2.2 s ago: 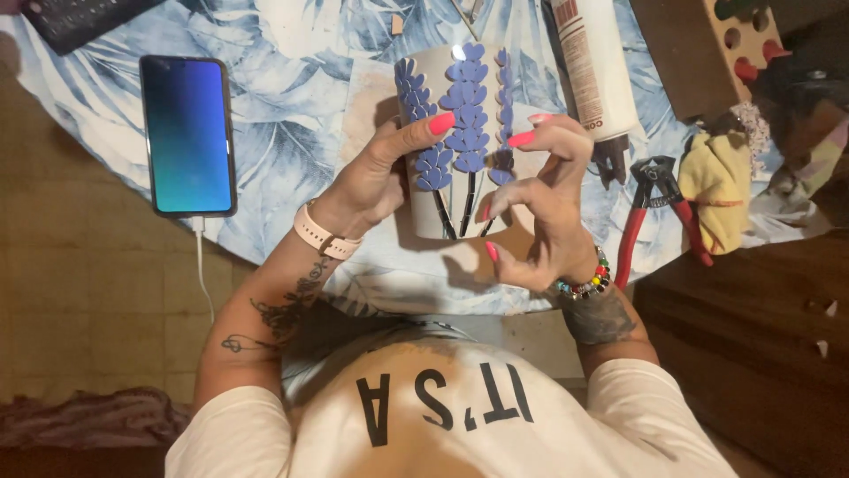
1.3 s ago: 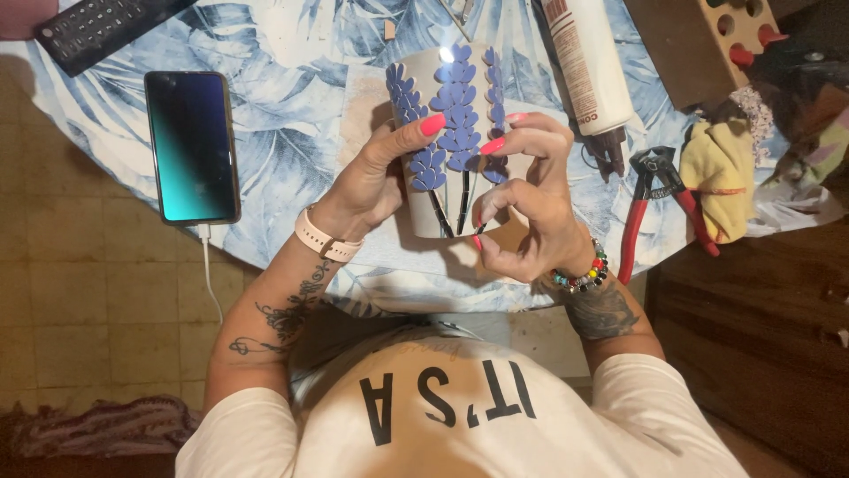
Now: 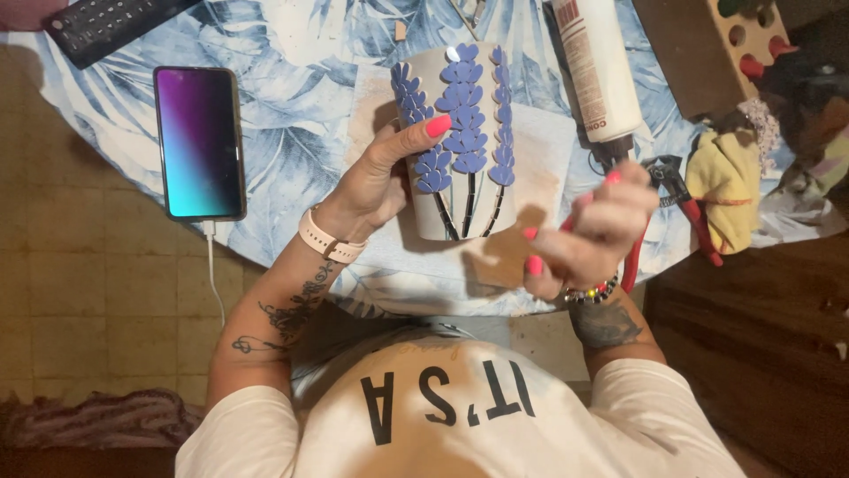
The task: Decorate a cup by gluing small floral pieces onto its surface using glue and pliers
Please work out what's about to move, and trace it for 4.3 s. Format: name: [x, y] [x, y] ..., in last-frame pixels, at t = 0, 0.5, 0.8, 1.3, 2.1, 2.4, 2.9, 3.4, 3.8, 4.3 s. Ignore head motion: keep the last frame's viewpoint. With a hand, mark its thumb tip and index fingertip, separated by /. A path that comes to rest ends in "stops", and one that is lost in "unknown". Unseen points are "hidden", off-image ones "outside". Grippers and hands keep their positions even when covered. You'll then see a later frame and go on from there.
left hand: [448, 116]/[452, 113] [440, 105]/[445, 106] [435, 102]/[443, 102] [431, 100]/[441, 100] [444, 118]/[453, 114] [441, 123]/[455, 112] [436, 126]/[452, 112] [440, 123]/[449, 112] stops
right hand: [523, 263]/[530, 238] [503, 266]/[497, 246] [498, 263]/[493, 245] [503, 260]/[491, 243] [512, 243]/[511, 238] [507, 243]/[503, 243] [509, 244]/[499, 242] [502, 235]/[494, 241] [503, 232]/[494, 241] [512, 240]/[505, 236]

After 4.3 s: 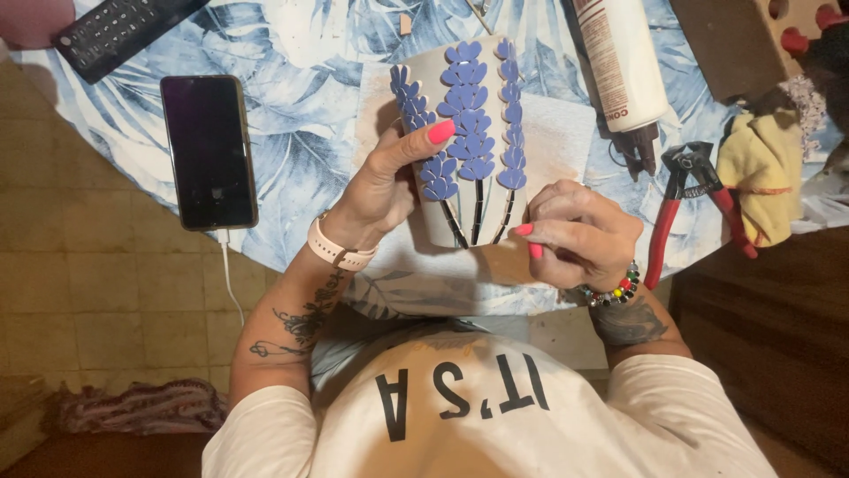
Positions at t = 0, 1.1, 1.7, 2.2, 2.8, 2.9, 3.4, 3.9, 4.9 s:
white cup with purple flower mosaic: [462, 142] [460, 148] [458, 149] [461, 149] [454, 158] stops
left hand: [452, 119]/[463, 106] [446, 128]/[457, 125] [447, 126]/[455, 121] [445, 122]/[463, 112] [445, 125]/[447, 141] [445, 127]/[446, 141] [439, 139]/[439, 143] [444, 134]/[446, 138] [446, 136]/[449, 134]
right hand: [529, 240]/[522, 237] [518, 239]/[512, 243] [520, 239]/[512, 242] [536, 293]/[532, 243] [515, 319]/[490, 239] [516, 292]/[510, 231] [505, 264]/[502, 258] [498, 259]/[509, 240] [497, 257]/[504, 243]

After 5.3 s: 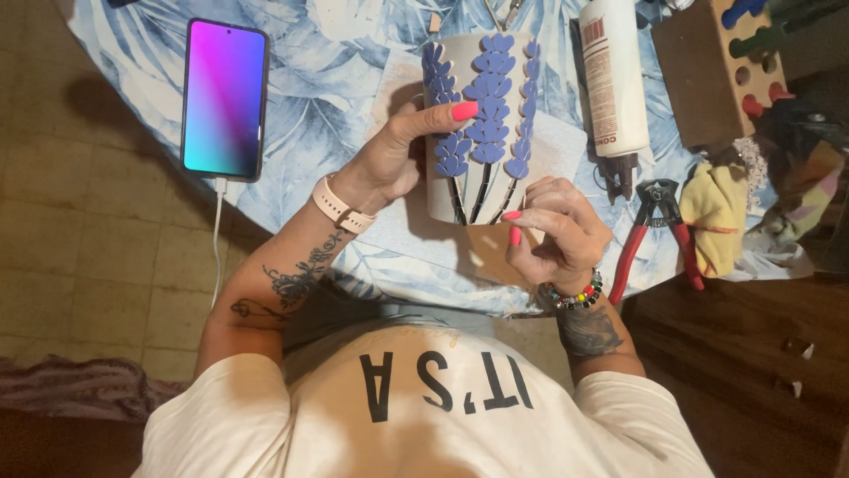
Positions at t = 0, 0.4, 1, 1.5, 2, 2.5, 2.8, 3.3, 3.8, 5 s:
white cup with purple flower mosaic: [479, 129] [479, 127] [479, 127] [487, 142] [492, 150] [491, 152] [490, 152] [490, 153] [486, 148] [498, 148]
left hand: [477, 102]/[473, 108] [480, 100]/[475, 104] [482, 103]/[481, 105] [483, 115]/[486, 116] [492, 122]/[488, 127] [496, 125]/[486, 133] [496, 125]/[485, 133] [495, 124]/[485, 130] [487, 120]/[478, 124] [501, 117]/[496, 119]
right hand: [506, 224]/[511, 217] [506, 221]/[508, 217] [507, 221]/[509, 216] [517, 238]/[523, 216] [491, 247]/[492, 227] [491, 244]/[493, 230] [490, 244]/[493, 230] [489, 241]/[493, 231] [509, 275]/[510, 243] [515, 235]/[529, 227]

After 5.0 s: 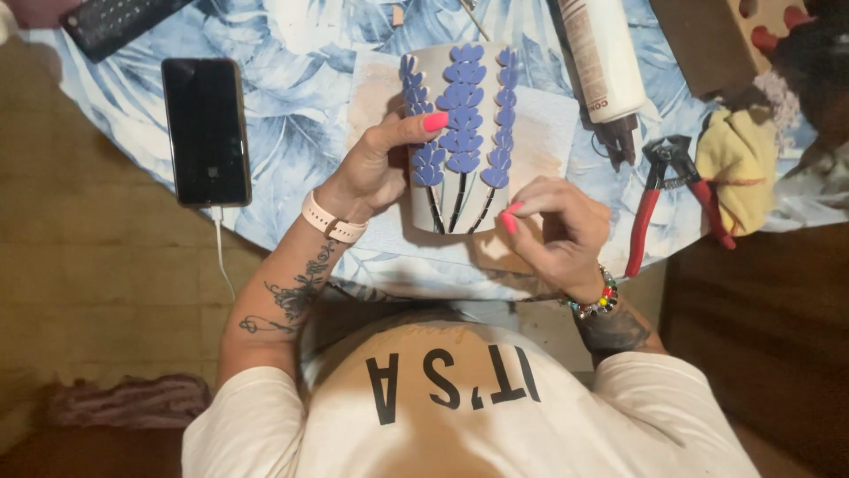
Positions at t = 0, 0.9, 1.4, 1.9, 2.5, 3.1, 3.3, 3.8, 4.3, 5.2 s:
white cup with purple flower mosaic: [460, 138] [461, 134] [460, 135] [457, 137] [456, 137] [427, 116] [379, 149] [357, 182] [354, 177] [347, 175]
left hand: [455, 107]/[456, 108] [463, 115]/[471, 109] [454, 112]/[466, 99] [454, 109]/[469, 95] [450, 113]/[464, 97] [399, 126]/[390, 84] [349, 199]/[345, 163] [316, 246]/[340, 201] [315, 238]/[335, 179] [307, 240]/[329, 176]
right hand: [502, 222]/[515, 212] [488, 216]/[505, 218] [486, 218]/[503, 220] [460, 245]/[478, 231] [462, 235]/[475, 225] [499, 234]/[557, 172] [475, 237]/[511, 153] [458, 235]/[466, 189] [459, 226]/[462, 185] [449, 214]/[455, 180]

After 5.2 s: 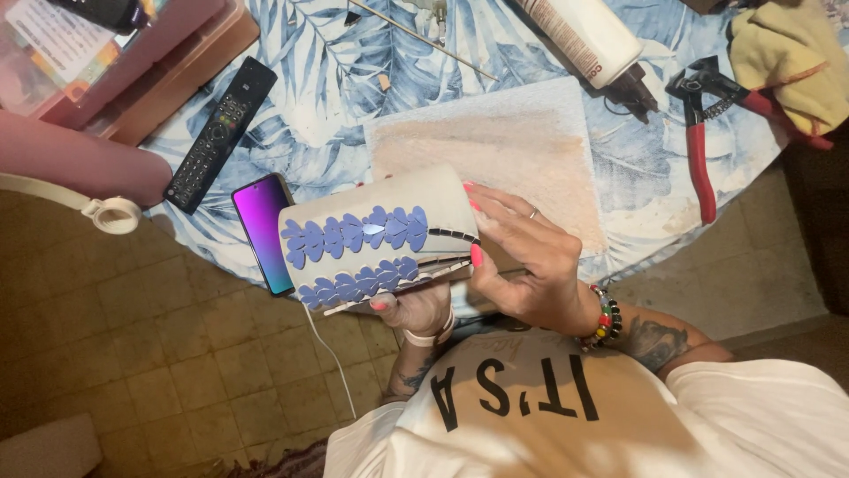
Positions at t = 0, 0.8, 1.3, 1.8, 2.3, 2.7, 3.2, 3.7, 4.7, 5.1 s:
white cup with purple flower mosaic: [379, 238] [380, 238] [381, 236] [386, 235] [387, 236] [386, 233] [401, 222] [403, 213] [423, 236] [431, 243]
left hand: [371, 299]/[371, 240] [371, 294]/[369, 241] [370, 293]/[368, 240] [376, 291]/[374, 240] [373, 288]/[372, 240] [375, 286]/[373, 237] [368, 268]/[384, 232] [367, 239]/[369, 205] [397, 244]/[405, 236] [405, 249]/[420, 223]
right hand: [468, 244]/[462, 213] [466, 245]/[461, 215] [477, 255]/[471, 208] [491, 265]/[486, 255] [486, 263]/[480, 249] [518, 250]/[509, 239] [553, 231]/[551, 215] [576, 259]/[575, 240] [523, 300]/[521, 301] [498, 300]/[504, 304]

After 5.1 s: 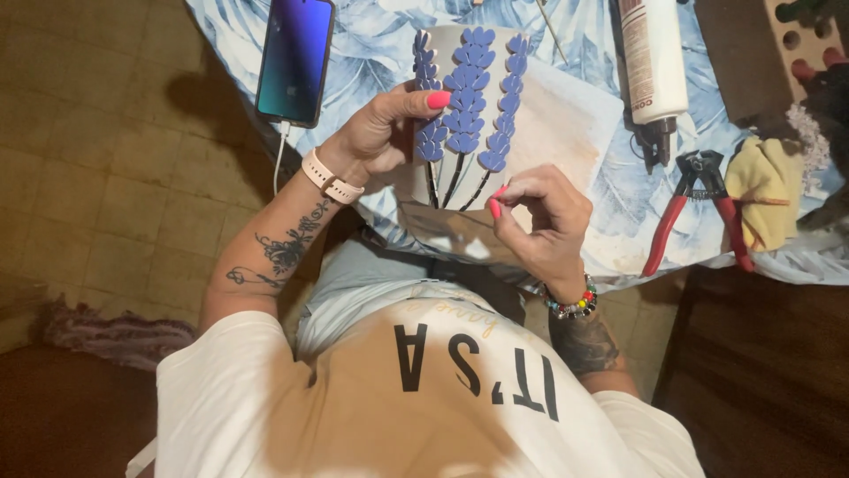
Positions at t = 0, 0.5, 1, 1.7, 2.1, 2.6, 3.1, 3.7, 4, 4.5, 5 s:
white cup with purple flower mosaic: [466, 118] [463, 118] [461, 120] [460, 119] [459, 119] [457, 123] [454, 112] [447, 42] [489, 92] [501, 105] [500, 106]
left hand: [445, 104]/[466, 97] [441, 106]/[456, 105] [440, 106]/[456, 102] [440, 107]/[458, 103] [439, 108]/[457, 101] [437, 109]/[446, 110] [433, 101]/[449, 94] [425, 25]/[436, 20] [461, 73]/[469, 76] [484, 89]/[489, 89] [486, 91]/[495, 89]
right hand: [494, 197]/[500, 199] [479, 194]/[496, 198] [477, 196]/[494, 200] [475, 196]/[492, 200] [474, 197]/[491, 200] [473, 199]/[489, 202] [496, 202]/[501, 189] [507, 217]/[515, 207] [487, 215]/[521, 201] [482, 214]/[509, 205] [479, 208]/[501, 201]

